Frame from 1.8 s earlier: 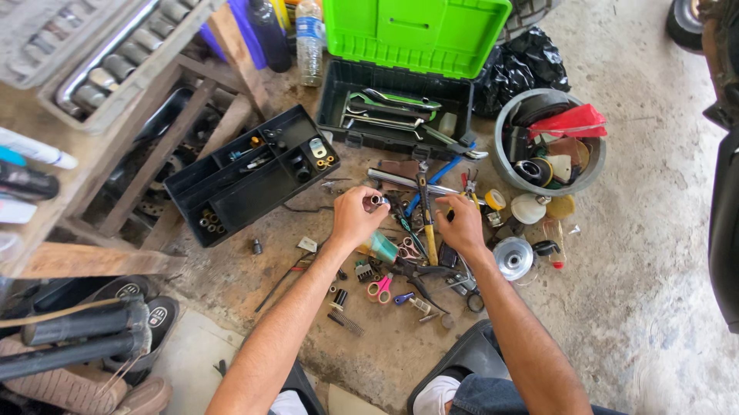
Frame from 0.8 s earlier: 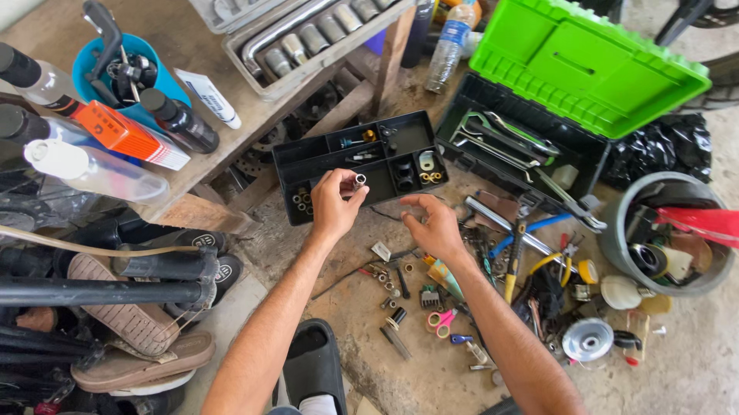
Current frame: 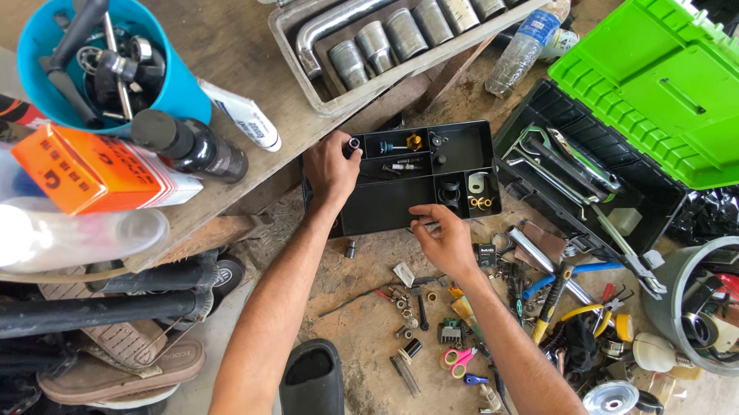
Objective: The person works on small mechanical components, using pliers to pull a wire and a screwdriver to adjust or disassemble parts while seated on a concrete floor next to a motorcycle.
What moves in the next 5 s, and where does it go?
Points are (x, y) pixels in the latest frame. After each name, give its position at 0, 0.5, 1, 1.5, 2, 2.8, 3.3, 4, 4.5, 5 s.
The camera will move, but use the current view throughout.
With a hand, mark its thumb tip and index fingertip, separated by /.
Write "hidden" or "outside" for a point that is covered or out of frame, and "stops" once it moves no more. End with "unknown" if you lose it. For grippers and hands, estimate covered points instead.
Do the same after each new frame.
small chrome socket: (352, 145) (350, 149) (339, 164) stops
small steel socket: (350, 249) (350, 249) hidden hidden hidden (375, 259) (453, 281) outside outside outside
left hand: (358, 151)/(348, 143) (356, 154)/(342, 143) (416, 189)/(407, 186) (404, 248)/(395, 250) (351, 263)/(345, 243) (380, 268)/(375, 250) (456, 291)/(456, 273) outside outside outside
right hand: (415, 224)/(413, 209) (438, 230)/(433, 215) (521, 265)/(521, 254) (519, 308)/(520, 294) (462, 290)/(461, 276) (460, 281)/(459, 268) (541, 330)/(543, 311) outside outside outside

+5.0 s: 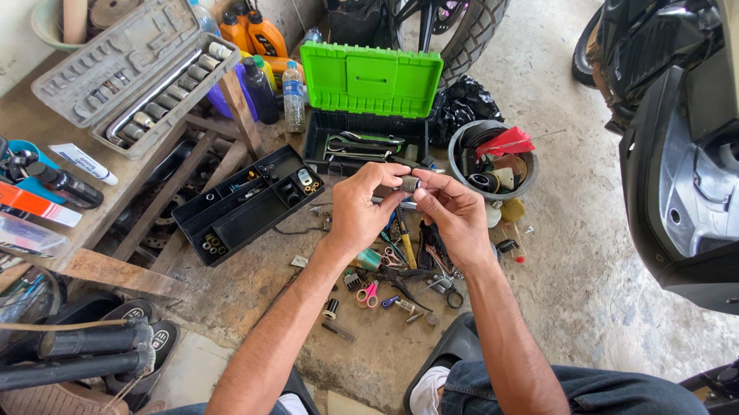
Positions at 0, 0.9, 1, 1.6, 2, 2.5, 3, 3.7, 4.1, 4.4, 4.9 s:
small steel socket: (408, 183) (376, 196) (376, 197) (398, 185) (422, 160) (405, 184) (398, 184) (388, 183) (375, 157) (402, 165) (406, 184)
black cloth rag: hidden (427, 235) (425, 234) (447, 189) (430, 174) (421, 192) (415, 199) (430, 180) (446, 179) (422, 182) (428, 196)
left hand: (407, 192)/(394, 180) (382, 204)/(378, 188) (381, 205)/(378, 189) (402, 189)/(399, 180) (428, 169)/(418, 157) (412, 199)/(402, 186) (405, 209)/(394, 205) (378, 188)/(382, 187) (378, 161)/(383, 156) (412, 176)/(408, 156) (419, 196)/(412, 167)
right hand: (417, 195)/(415, 175) (425, 247)/(431, 220) (425, 252)/(430, 225) (468, 179)/(443, 176) (439, 161)/(426, 158) (411, 194)/(409, 176) (416, 204)/(404, 186) (445, 163)/(431, 157) (447, 163)/(441, 147) (451, 172)/(424, 147) (431, 181)/(417, 173)

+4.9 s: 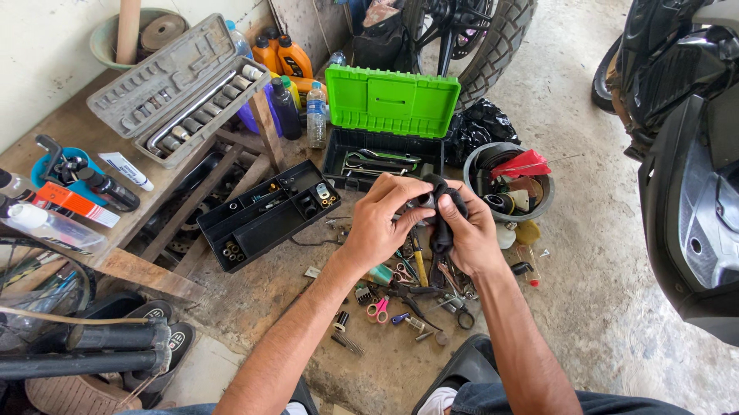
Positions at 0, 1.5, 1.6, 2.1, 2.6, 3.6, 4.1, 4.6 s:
small steel socket: (423, 201) (387, 220) (386, 223) (384, 224) (379, 215) (275, 178) (224, 198) (226, 206)
black cloth rag: (443, 212) (442, 251) (443, 253) (447, 240) (440, 254) stops
left hand: (435, 212)/(429, 184) (388, 225)/(380, 219) (389, 227)/(380, 222) (388, 228)/(379, 224) (378, 222)/(370, 211) (284, 187)/(276, 176) (234, 202)/(223, 195) (235, 208)/(220, 206)
right hand: (446, 199)/(434, 190) (449, 238)/(443, 241) (449, 241)/(451, 241) (441, 244)/(461, 239) (395, 216)/(386, 223) (292, 184)/(292, 176) (277, 199)/(277, 192) (278, 207)/(277, 200)

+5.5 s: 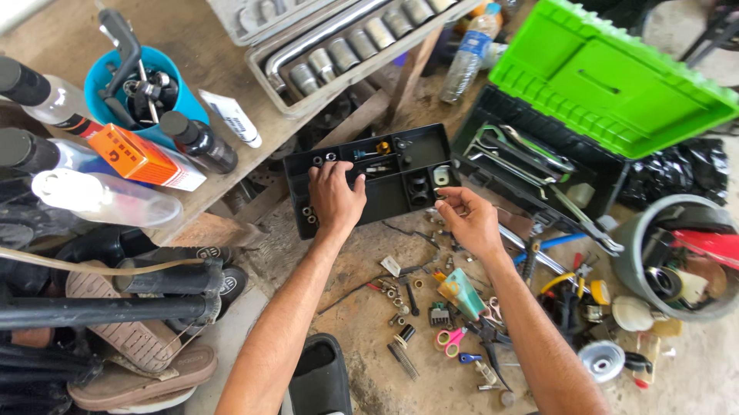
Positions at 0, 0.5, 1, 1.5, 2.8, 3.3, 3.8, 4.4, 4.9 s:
steel twist drill bit: hidden hidden hidden hidden hidden (514, 267) (557, 258) (662, 324) (658, 321)
left hand: (362, 177)/(350, 167) (437, 200)/(428, 192) (476, 242)/(470, 222) (483, 271)/(483, 261) (481, 270)/(486, 262) (499, 276)/(502, 264) (524, 258)/(534, 241) (707, 318)/(677, 301) (709, 314)/(657, 306)
right hand: (439, 206)/(440, 193) (523, 245)/(530, 230) (569, 300)/(579, 289) (534, 300)/(542, 291) (511, 301)/(508, 299) (520, 291)/(522, 285) (555, 289)/(541, 281) (661, 346)/(620, 328) (667, 376)/(652, 330)

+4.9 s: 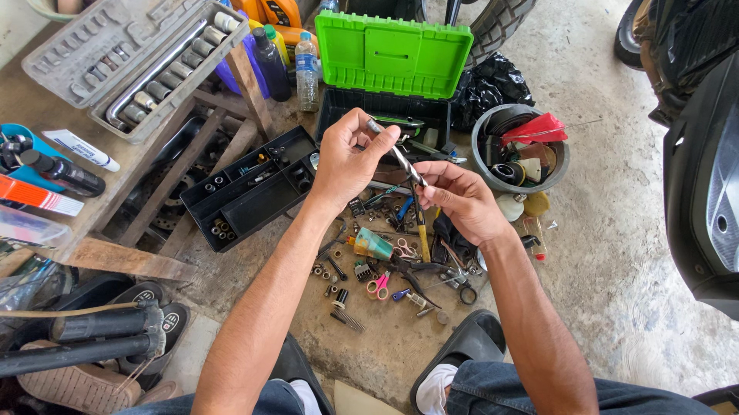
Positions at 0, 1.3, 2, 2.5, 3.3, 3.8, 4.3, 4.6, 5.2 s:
steel twist drill bit: (397, 154) (350, 158) (352, 161) (381, 125) (399, 131) (403, 120) (404, 122) (408, 132) (400, 114)
teal and black toothbrush: (379, 197) (379, 197) (395, 188) (442, 114) (433, 156) (448, 148) (427, 156) (500, 118) (404, 178)
left hand: (396, 131)/(382, 142) (346, 168)/(349, 179) (351, 175)/(351, 181) (377, 146)/(373, 141) (384, 161)/(386, 150) (387, 150)/(402, 144) (382, 149)/(398, 159) (385, 156)/(406, 165) (383, 148)/(392, 144)
right hand: (428, 190)/(416, 169) (394, 187)/(394, 195) (395, 188)/(398, 196) (436, 128)/(424, 136) (435, 165)/(426, 160) (444, 162)/(433, 160) (428, 163)/(427, 162) (491, 127)/(474, 134) (409, 181)/(410, 173)

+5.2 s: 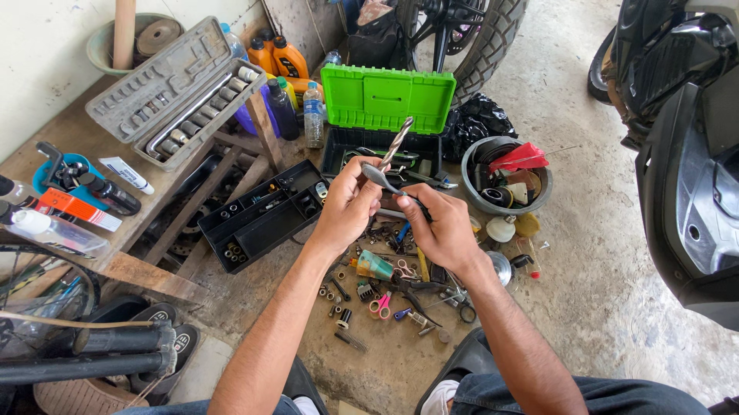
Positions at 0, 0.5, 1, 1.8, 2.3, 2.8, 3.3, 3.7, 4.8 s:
steel twist drill bit: (394, 146) (405, 159) (416, 183) (390, 148) (374, 128) (416, 156) (414, 140) (421, 154) (394, 182)
teal and black toothbrush: (396, 191) (456, 154) (472, 163) (442, 181) (431, 178) (460, 159) (411, 195) (471, 150) (426, 219)
left hand: (380, 173)/(388, 171) (388, 185)/(402, 183) (400, 191)/(404, 170) (390, 171)/(396, 154) (384, 173)/(397, 181) (397, 190)/(396, 211) (398, 187)/(403, 192) (400, 189)/(396, 185) (377, 199)/(369, 202)
right hand: (402, 199)/(404, 193) (456, 164)/(451, 168) (452, 168)/(437, 170) (431, 184)/(414, 196) (434, 186)/(412, 205) (458, 165)/(444, 180) (412, 199)/(419, 205) (466, 159)/(458, 171) (426, 220)/(431, 220)

